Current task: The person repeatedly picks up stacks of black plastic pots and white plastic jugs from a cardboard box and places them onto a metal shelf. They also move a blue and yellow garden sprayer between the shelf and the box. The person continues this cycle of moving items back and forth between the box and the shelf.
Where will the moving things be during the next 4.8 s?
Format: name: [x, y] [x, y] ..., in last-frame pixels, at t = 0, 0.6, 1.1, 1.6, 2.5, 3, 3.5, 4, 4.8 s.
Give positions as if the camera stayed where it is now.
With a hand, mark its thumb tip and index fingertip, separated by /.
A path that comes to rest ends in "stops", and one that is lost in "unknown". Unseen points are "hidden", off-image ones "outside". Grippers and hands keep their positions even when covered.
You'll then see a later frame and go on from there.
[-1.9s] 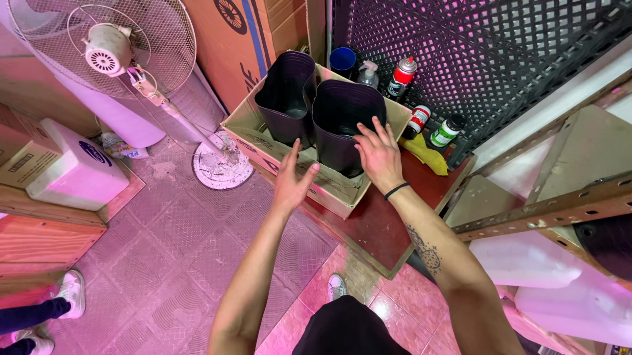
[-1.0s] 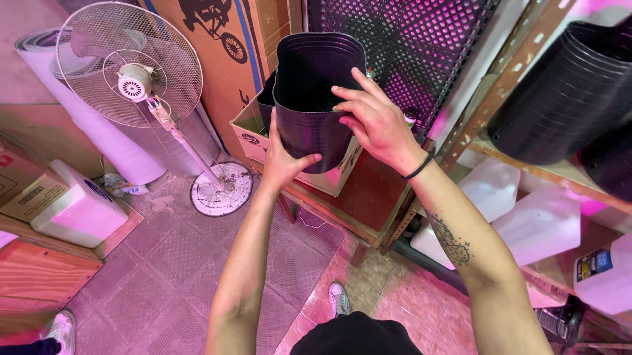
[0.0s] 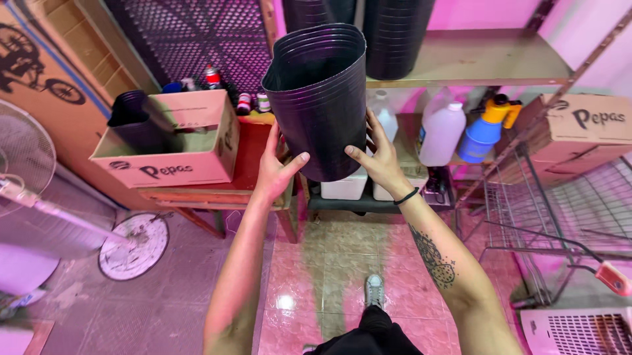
stack of black plastic pots: [318, 101] [472, 48] [458, 28] [452, 24] [439, 38] stops
stack of black plastic pots: [140, 122] [140, 122] [140, 122] [140, 122] [140, 122] [140, 122] [140, 122] [141, 131] [121, 119]
left hand: [312, 152]/[281, 114] [450, 91]/[425, 46] [442, 65]/[419, 32] [434, 58]/[411, 35] [273, 154]/[243, 133] [166, 203]/[130, 195] [134, 174]/[104, 170] [128, 153]/[105, 151] [125, 147]/[95, 147]
right hand: [344, 147]/[369, 108] [477, 92]/[506, 61] [467, 69]/[490, 44] [460, 64]/[480, 42] [308, 133]/[307, 112] [209, 161]/[203, 139] [164, 142]/[156, 124] [152, 139]/[143, 126] [135, 125]/[131, 124]

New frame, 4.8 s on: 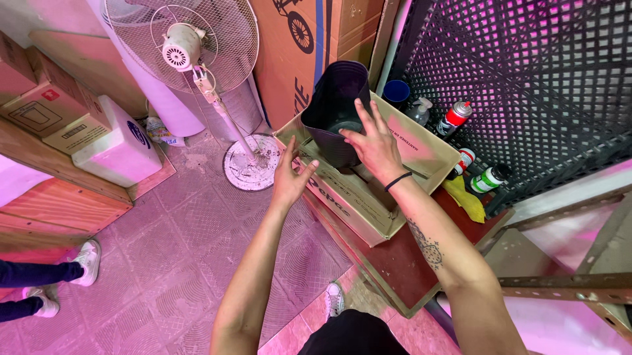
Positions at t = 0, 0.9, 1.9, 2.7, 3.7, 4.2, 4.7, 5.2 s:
stack of black plastic pots: [337, 111] [407, 249] outside outside outside stops
left hand: [317, 162]/[293, 135] [408, 349]/[356, 259] outside outside outside outside outside outside
right hand: [345, 139]/[341, 132] [418, 347]/[488, 310] outside outside outside outside outside outside

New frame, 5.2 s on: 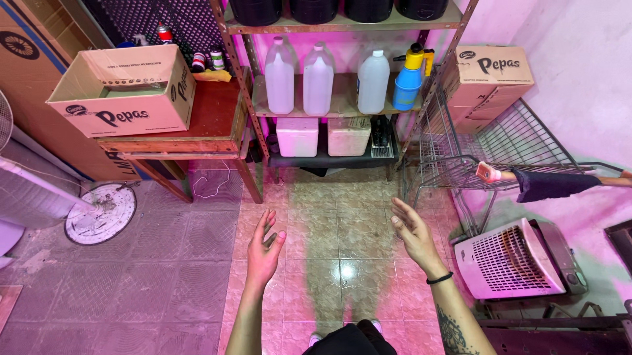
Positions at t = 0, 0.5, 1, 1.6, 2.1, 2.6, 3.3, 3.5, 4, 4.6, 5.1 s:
stack of dented black plastic pots: [257, 12] [257, 12] [257, 12] [257, 12] outside outside [180, 5] [146, 19] [108, 52] [106, 66] [105, 77]
left hand: [284, 233]/[267, 210] [265, 216]/[248, 193] [256, 155]/[240, 137] [255, 22]/[227, 1] outside outside [166, 37]/[137, 22] [117, 39]/[106, 32] [61, 43]/[80, 60] [78, 61]/[80, 66] [74, 75]/[68, 76]
right hand: [394, 219]/[394, 197] [363, 197]/[364, 176] [323, 132]/[322, 115] [286, 23]/[293, 4] outside outside [206, 30]/[217, 0] [174, 45]/[182, 14] [119, 54]/[135, 45] [117, 60]/[133, 67] [121, 74]/[139, 80]

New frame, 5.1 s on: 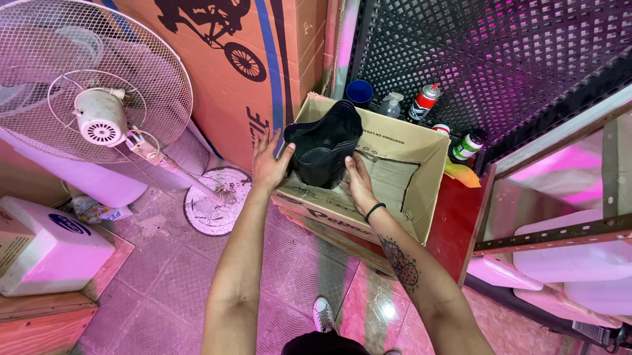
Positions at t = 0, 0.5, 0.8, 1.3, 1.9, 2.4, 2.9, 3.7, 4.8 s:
left hand: [294, 144]/[280, 129] [284, 156]/[266, 143] [313, 222]/[295, 197] outside outside outside outside outside outside
right hand: [348, 155]/[355, 152] [368, 176]/[374, 161] [411, 235]/[410, 207] outside outside outside outside outside outside

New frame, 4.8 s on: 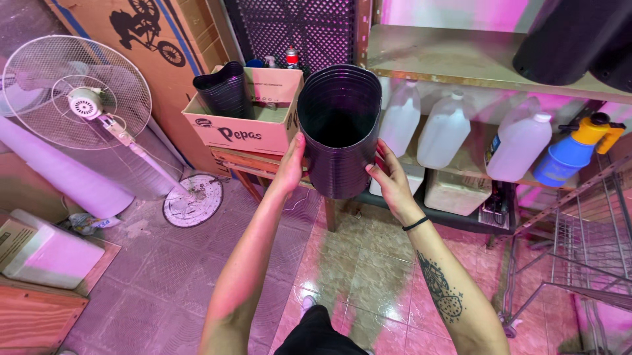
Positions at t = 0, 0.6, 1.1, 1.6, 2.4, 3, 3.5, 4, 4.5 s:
stack of round black plastic pots: [339, 130] [265, 76] [266, 67] [273, 82] [269, 93] stops
left hand: [301, 134]/[301, 131] [234, 76]/[239, 70] [240, 74]/[245, 71] [257, 86]/[258, 86] [247, 99]/[235, 84] [313, 143]/[301, 120] [411, 187]/[402, 160] [489, 185]/[485, 156] [516, 132]/[507, 108]
right hand: [367, 164]/[379, 137] [286, 93]/[298, 79] [279, 84]/[292, 71] [286, 72]/[296, 82] [286, 101]/[297, 98] [382, 157]/[387, 143] [523, 221]/[524, 202] outside outside

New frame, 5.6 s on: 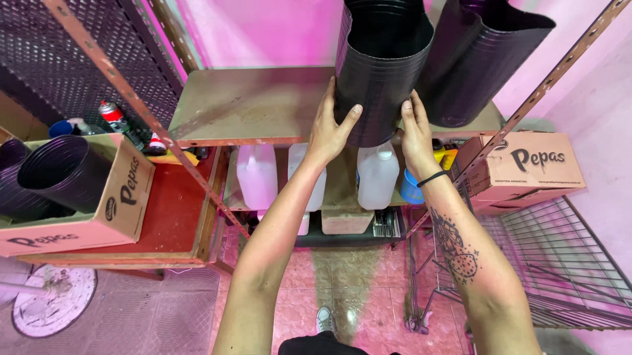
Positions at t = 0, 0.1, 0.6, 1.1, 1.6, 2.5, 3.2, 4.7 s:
stack of black plastic pots: [380, 69] [375, 81] [327, 212] [205, 317] [19, 328] outside outside outside
left hand: [360, 105]/[333, 75] [354, 120]/[326, 86] [303, 247]/[276, 201] [192, 351]/[160, 300] [35, 351]/[8, 312] outside outside [131, 340]/[102, 307]
right hand: [403, 98]/[410, 85] [400, 112]/[407, 96] [357, 240]/[378, 203] [252, 318]/[273, 271] [103, 325]/[132, 273] outside outside/[5, 176] [239, 329]/[254, 288]

